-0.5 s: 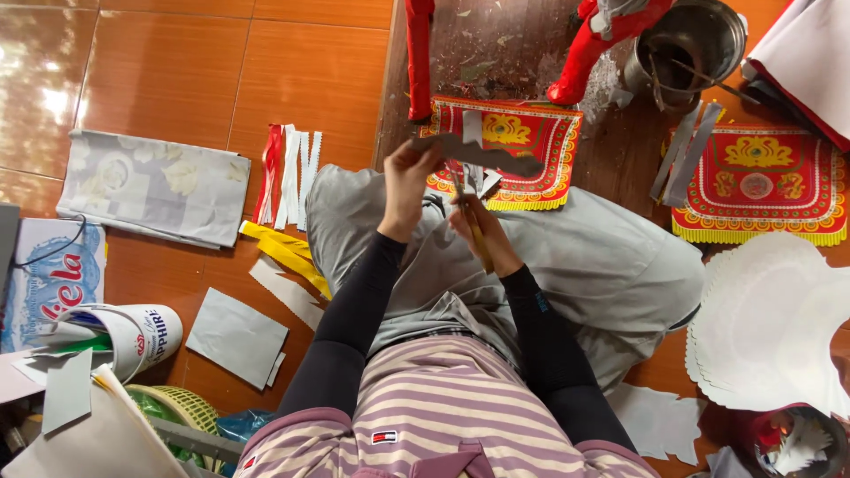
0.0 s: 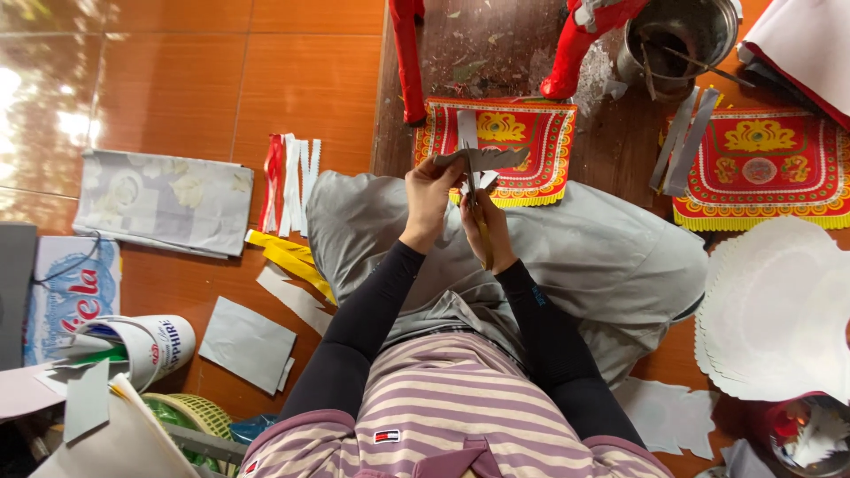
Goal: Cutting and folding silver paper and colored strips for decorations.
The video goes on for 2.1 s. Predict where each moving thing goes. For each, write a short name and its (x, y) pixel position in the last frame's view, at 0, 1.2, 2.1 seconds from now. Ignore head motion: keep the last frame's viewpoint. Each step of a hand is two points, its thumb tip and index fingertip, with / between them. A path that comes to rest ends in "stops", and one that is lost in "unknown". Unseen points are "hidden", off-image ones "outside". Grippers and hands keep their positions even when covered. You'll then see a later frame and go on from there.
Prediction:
wavy silver paper cutout: (481, 159) (486, 160) (463, 118)
scissors with yellowish handles: (474, 203) (485, 205) (513, 191)
left hand: (457, 163)/(461, 156) (470, 154)/(466, 159) (466, 120)/(463, 130)
right hand: (460, 200)/(467, 207) (469, 203)/(470, 196) (493, 201)/(497, 191)

